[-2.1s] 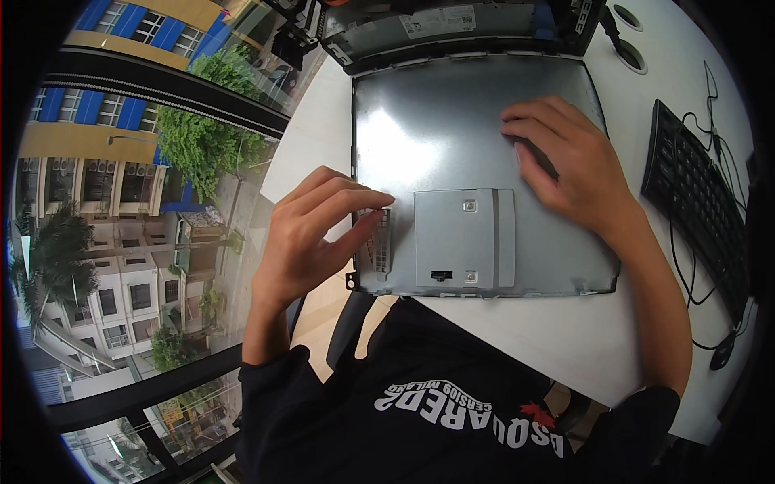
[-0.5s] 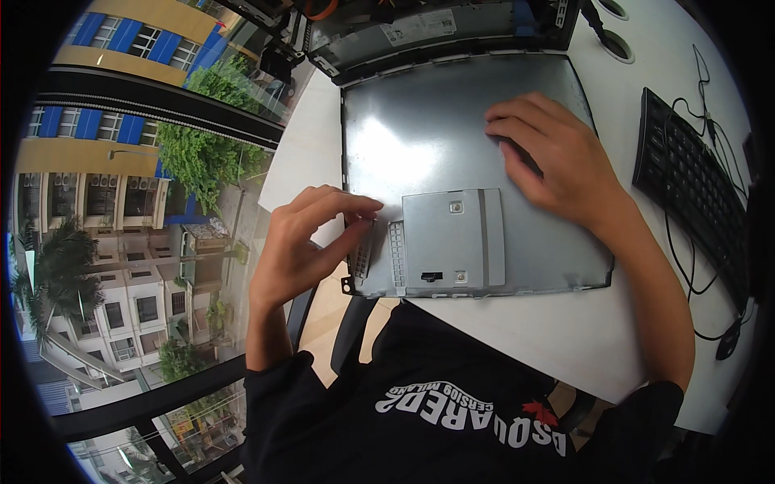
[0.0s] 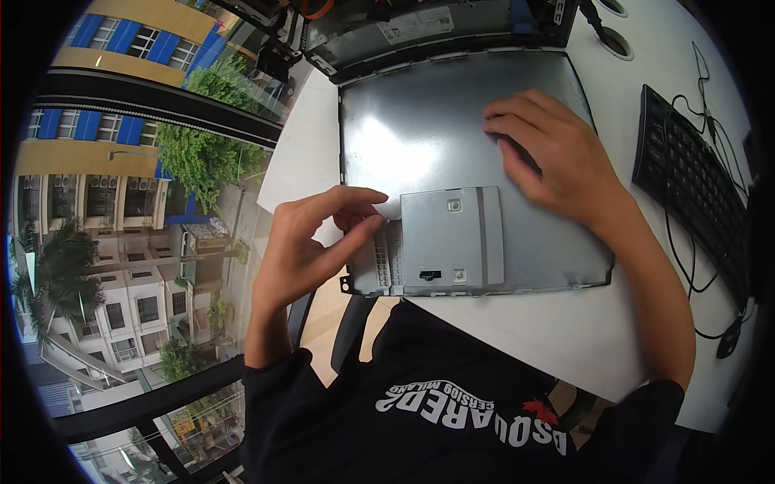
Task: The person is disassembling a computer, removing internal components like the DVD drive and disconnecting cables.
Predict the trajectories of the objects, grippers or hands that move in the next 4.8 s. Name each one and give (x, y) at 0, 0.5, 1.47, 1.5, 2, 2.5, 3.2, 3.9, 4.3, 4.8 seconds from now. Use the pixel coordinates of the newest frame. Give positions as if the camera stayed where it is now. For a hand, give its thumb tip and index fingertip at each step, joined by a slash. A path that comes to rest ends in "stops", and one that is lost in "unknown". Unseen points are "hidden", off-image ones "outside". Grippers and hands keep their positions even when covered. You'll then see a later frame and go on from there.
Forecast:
orange SATA cable: hidden hidden (329, 9) (329, 9) (328, 3) (313, 3) (305, 6) (305, 6) (314, 2) (359, 6)
left hand: (370, 225)/(378, 199) (370, 230)/(380, 203) (354, 2)/outside (351, 3)/outside (342, 6)/(325, 15) (320, 9)/(307, 24) (310, 12)/(300, 22) (312, 5)/(305, 20) (316, 3)/(316, 37) outside/(327, 44)

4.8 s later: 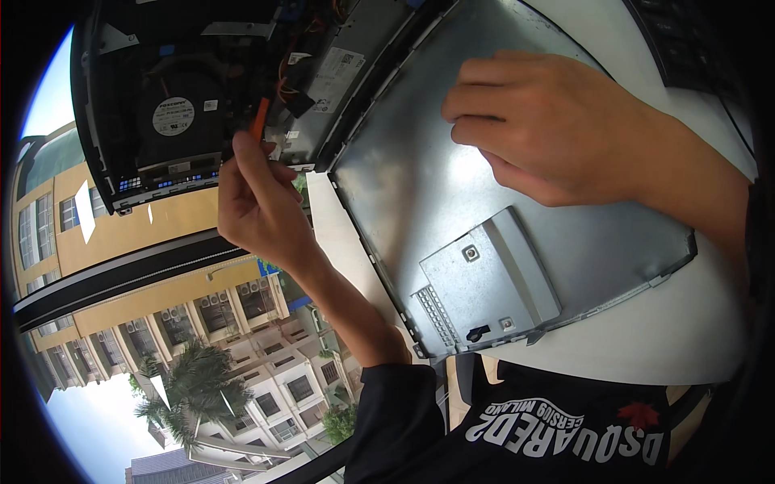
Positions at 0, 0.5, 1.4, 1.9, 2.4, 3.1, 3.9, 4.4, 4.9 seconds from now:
orange SATA cable: (259, 120) (315, 151) (391, 136) (388, 141) (386, 155) (391, 130) (426, 106) (425, 108) (406, 101)
left hand: (230, 140)/(271, 163) (338, 129)/(321, 120) (369, 132)/(370, 98) (406, 141)/(388, 106) (436, 145)/(433, 116) (422, 130)/(423, 94) (416, 127)/(413, 92) (414, 139)/(409, 104) (388, 135)/(384, 102)
right hand: (503, 147)/(486, 138) (494, 157)/(480, 135) (491, 141)/(496, 115) (479, 120)/(475, 97) (508, 142)/(477, 122) (495, 102)/(472, 76) (492, 91)/(479, 70) (496, 77)/(495, 65) (474, 66)/(467, 51)

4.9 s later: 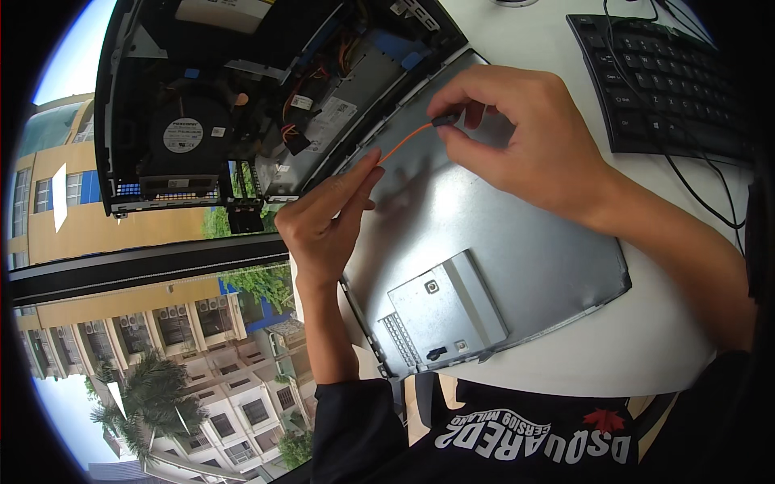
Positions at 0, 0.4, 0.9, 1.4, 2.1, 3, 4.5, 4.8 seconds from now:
orange SATA cable: (387, 154) (399, 151) (393, 161) (412, 155) (441, 147) (426, 170) stops
left hand: (368, 178)/(368, 150) (380, 179)/(383, 153) (373, 172)/(378, 151) (381, 173)/(391, 157) (402, 169)/(406, 151) (211, 63)/(212, 74) (202, 67)/(206, 69) (208, 67)/(214, 74)
right hand: (449, 131)/(445, 116) (453, 122)/(446, 111) (451, 135)/(454, 127) (455, 137)/(459, 126) (548, 173)/(529, 148) (552, 142)/(528, 131) (552, 151)/(531, 142) (553, 147)/(535, 138)

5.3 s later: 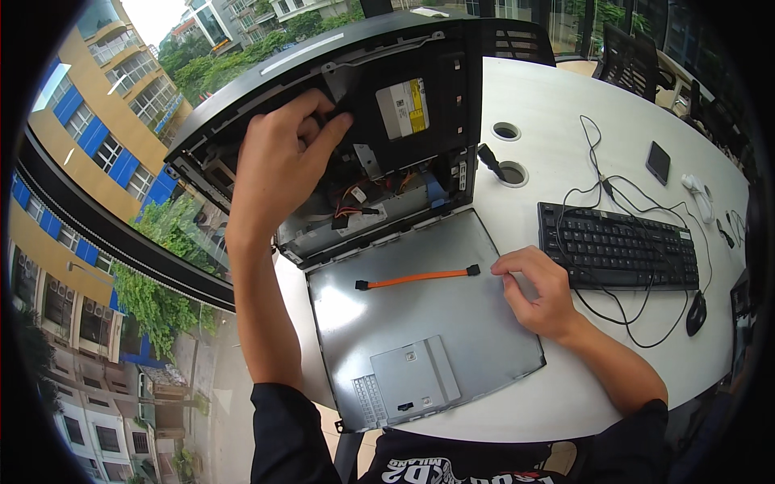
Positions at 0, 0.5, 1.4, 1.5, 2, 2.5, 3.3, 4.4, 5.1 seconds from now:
slim DVD drive in black caddy: (404, 111) (404, 111) (404, 111) (404, 111) (404, 111) (404, 111) (394, 119) (460, 202) (456, 260)
left hand: (341, 119)/(328, 123) (329, 131)/(317, 141) (324, 129)/(311, 142) (326, 130)/(312, 143) (329, 133)/(317, 124) (352, 137)/(311, 112) (352, 127)/(311, 116) (384, 208)/(403, 189) (399, 289)/(419, 276)
right hand: (509, 278)/(502, 272) (513, 279)/(504, 272) (509, 281)/(502, 273) (509, 281)/(501, 272) (511, 280)/(503, 270) (510, 281)/(502, 271) (509, 280)/(501, 270) (509, 281)/(501, 269) (518, 272)/(512, 247)

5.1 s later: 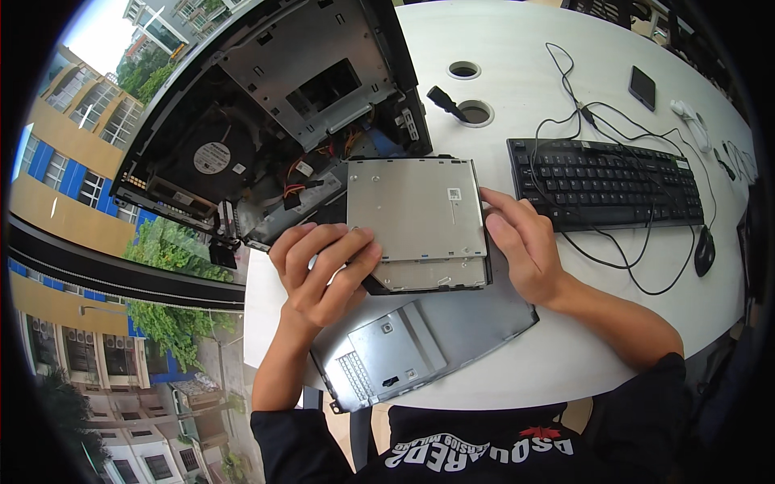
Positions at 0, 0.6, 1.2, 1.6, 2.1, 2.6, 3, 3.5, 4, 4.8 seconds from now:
orange SATA cable: (385, 243) (385, 243) (385, 243) (394, 238) (370, 254) (321, 308) (312, 310) (307, 303) stops
slim DVD drive in black caddy: (414, 220) (418, 209) (420, 206) (453, 142) (453, 186) (423, 222) (374, 241) (367, 253) (365, 264) (361, 263)
left hand: (359, 262)/(373, 247) (353, 244)/(372, 223) (326, 207)/(320, 195) (376, 240)/(370, 230) (361, 262)/(358, 252) (321, 295)/(312, 280) (313, 298)/(306, 288) (307, 281)/(296, 289) (302, 272)/(294, 287) (191, 107)/(170, 113)
right hand: (489, 224)/(479, 195) (475, 222)/(467, 188) (484, 216)/(473, 173) (530, 160)/(522, 115) (519, 174)/(505, 147) (482, 201)/(479, 173) (425, 217)/(427, 193) (421, 231)/(422, 207) (427, 243)/(419, 216) (422, 244)/(409, 222)

